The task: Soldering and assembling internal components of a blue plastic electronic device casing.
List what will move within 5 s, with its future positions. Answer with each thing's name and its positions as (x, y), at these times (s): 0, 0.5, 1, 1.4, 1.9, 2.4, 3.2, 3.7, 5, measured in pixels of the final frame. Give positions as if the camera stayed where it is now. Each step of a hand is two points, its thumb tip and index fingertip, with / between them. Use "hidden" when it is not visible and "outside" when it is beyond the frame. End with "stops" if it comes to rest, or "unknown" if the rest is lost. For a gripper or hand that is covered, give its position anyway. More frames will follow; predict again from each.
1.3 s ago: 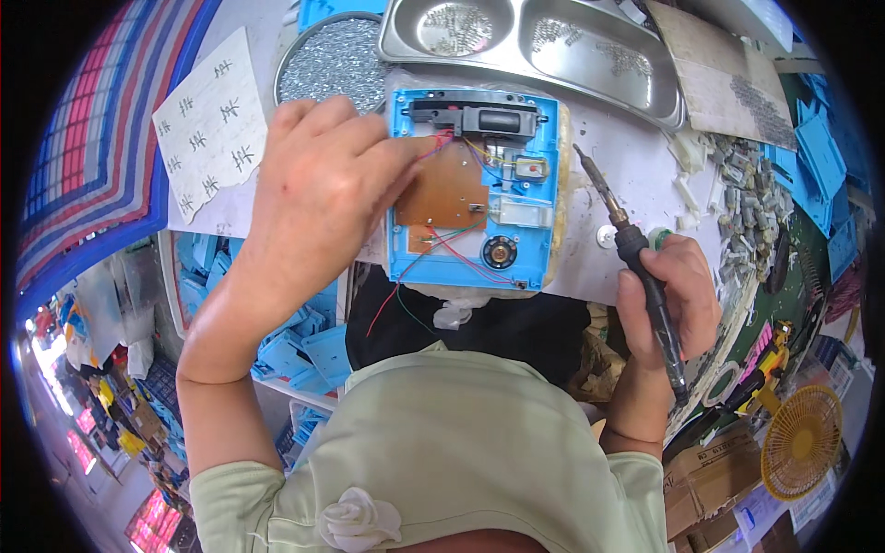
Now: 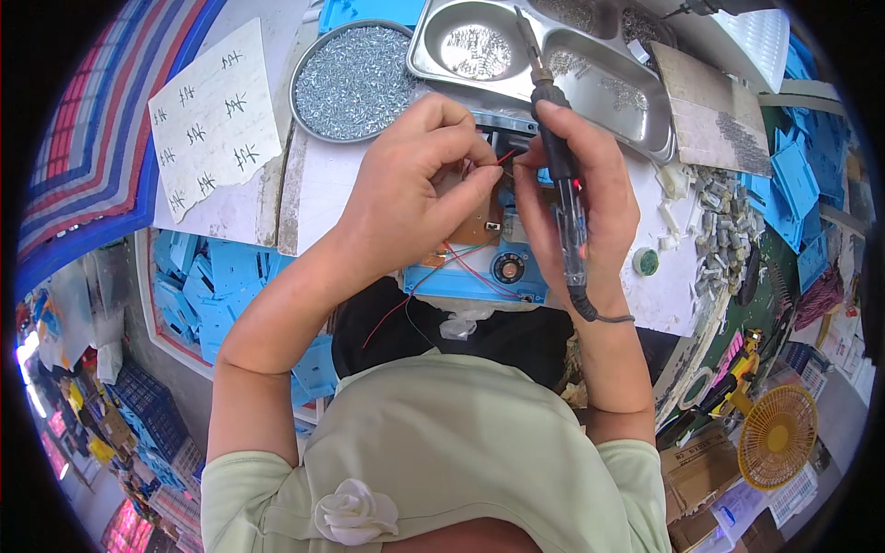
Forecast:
black soldering iron: (555, 141) (623, 239) (579, 252) (577, 248) (584, 246) (579, 244) (592, 258) (603, 265) (608, 323)
thin red wire: (502, 159) (498, 164) (498, 163) (497, 162) (489, 166) (487, 167) stops
left hand: (484, 173)/(479, 164) (479, 174)/(474, 165) (479, 172)/(472, 163) (477, 170)/(471, 164) (481, 173)/(470, 168) (483, 174)/(470, 166) (481, 169)/(470, 163) (484, 170)/(474, 155) (500, 249)/(507, 241)
right hand: (523, 167)/(550, 106) (599, 250)/(633, 222) (561, 261)/(577, 242) (562, 260)/(570, 244) (573, 257)/(585, 235) (568, 253)/(579, 232) (576, 262)/(590, 245) (588, 274)/(605, 256) (597, 334)/(615, 309)

